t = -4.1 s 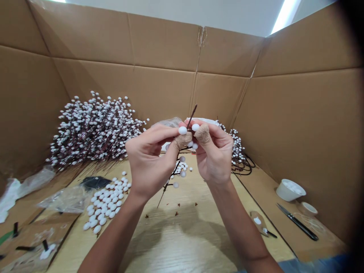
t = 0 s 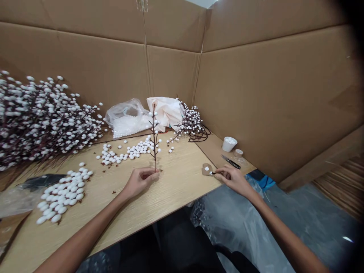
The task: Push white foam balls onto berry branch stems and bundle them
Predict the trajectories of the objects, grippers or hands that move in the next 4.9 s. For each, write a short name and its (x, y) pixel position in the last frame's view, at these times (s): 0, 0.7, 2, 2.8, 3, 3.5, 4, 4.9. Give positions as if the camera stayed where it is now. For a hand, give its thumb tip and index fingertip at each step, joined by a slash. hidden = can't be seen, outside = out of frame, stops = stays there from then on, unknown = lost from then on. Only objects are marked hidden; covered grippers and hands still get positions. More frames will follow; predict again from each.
brown berry branch with white balls: (155, 139) (156, 137) (138, 137) (139, 136) (139, 135) (141, 135) (148, 136) (154, 136)
small black glue applicator stick: (214, 173) (215, 171) (144, 141) (151, 148) (152, 147) (158, 139) (164, 131) (160, 134)
white foam ball: hidden hidden hidden hidden hidden hidden (145, 111) (154, 112)
left hand: (159, 176)/(161, 173) (162, 175)/(162, 172) (154, 170)/(154, 170) (156, 170)/(156, 170) (156, 170)/(156, 170) (156, 171)/(157, 170) (159, 175)/(161, 174) (160, 178)/(163, 177)
right hand: (217, 174)/(214, 174) (219, 171)/(218, 174) (148, 143)/(147, 142) (155, 148)/(153, 149) (155, 147)/(154, 148) (161, 140)/(159, 140) (167, 133)/(166, 132) (165, 137)/(162, 135)

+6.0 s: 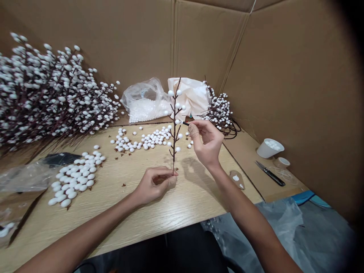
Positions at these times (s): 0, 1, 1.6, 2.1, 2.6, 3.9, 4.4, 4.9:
brown berry branch with white balls: (175, 125) (178, 126) (184, 129) stops
small black glue applicator stick: (187, 124) (204, 114) (204, 113) (205, 113) (203, 113) (206, 113) stops
white foam ball: (179, 92) hidden (194, 100) stops
right hand: (191, 128)/(189, 126) (208, 121)/(208, 116) (209, 119)/(208, 116) (209, 118)/(208, 115) (207, 119)/(206, 116) (211, 117)/(211, 115) (214, 116)/(213, 116) (214, 116)/(214, 115)

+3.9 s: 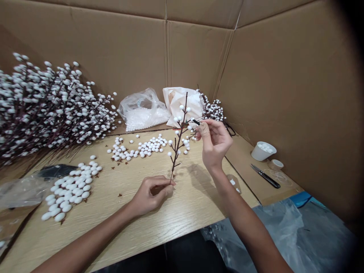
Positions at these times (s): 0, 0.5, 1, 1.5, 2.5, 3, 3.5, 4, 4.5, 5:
brown berry branch with white balls: (180, 136) (180, 136) (180, 137) (183, 140) (187, 140) (187, 141) (188, 140) (188, 140) (185, 142) (183, 139)
small black glue applicator stick: (197, 122) (197, 122) (199, 121) (227, 99) (226, 88) (224, 89) (224, 90) (226, 89) (256, 105) (248, 187)
left hand: (173, 188)/(177, 188) (173, 188)/(176, 188) (172, 189)/(176, 188) (174, 190)/(176, 192) (174, 191)/(176, 194) (174, 191)/(176, 194) (174, 192)/(176, 195) (174, 191)/(176, 195) (173, 190)/(178, 192) (174, 189)/(178, 185)
right hand: (202, 126)/(202, 123) (204, 125)/(204, 124) (204, 125)/(204, 123) (230, 105)/(227, 102) (229, 94)/(224, 94) (229, 96)/(223, 95) (228, 96)/(224, 96) (230, 94)/(225, 96) (252, 110)/(250, 108) (249, 185)/(247, 186)

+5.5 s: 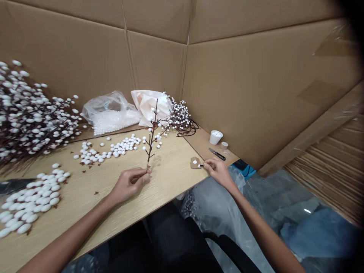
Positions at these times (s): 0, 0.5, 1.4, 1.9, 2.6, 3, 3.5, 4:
brown berry branch with white balls: (152, 135) (142, 133) (114, 124) (106, 110) (42, 55) outside outside (21, 10)
white foam ball: hidden hidden (102, 94) (92, 62) outside hidden hidden outside
left hand: (150, 177)/(152, 174) (147, 175)/(149, 175) (136, 169)/(139, 173) (97, 147)/(93, 153) (82, 117)/(85, 122) (61, 81)/(65, 90) (47, 83)/(59, 96) (75, 91)/(76, 102)
right hand: (205, 164)/(203, 167) (178, 153)/(176, 150) (123, 163)/(127, 162) (112, 154)/(117, 154) (70, 137)/(78, 138) (100, 155)/(107, 155) (98, 145)/(99, 145) (94, 81)/(96, 80)

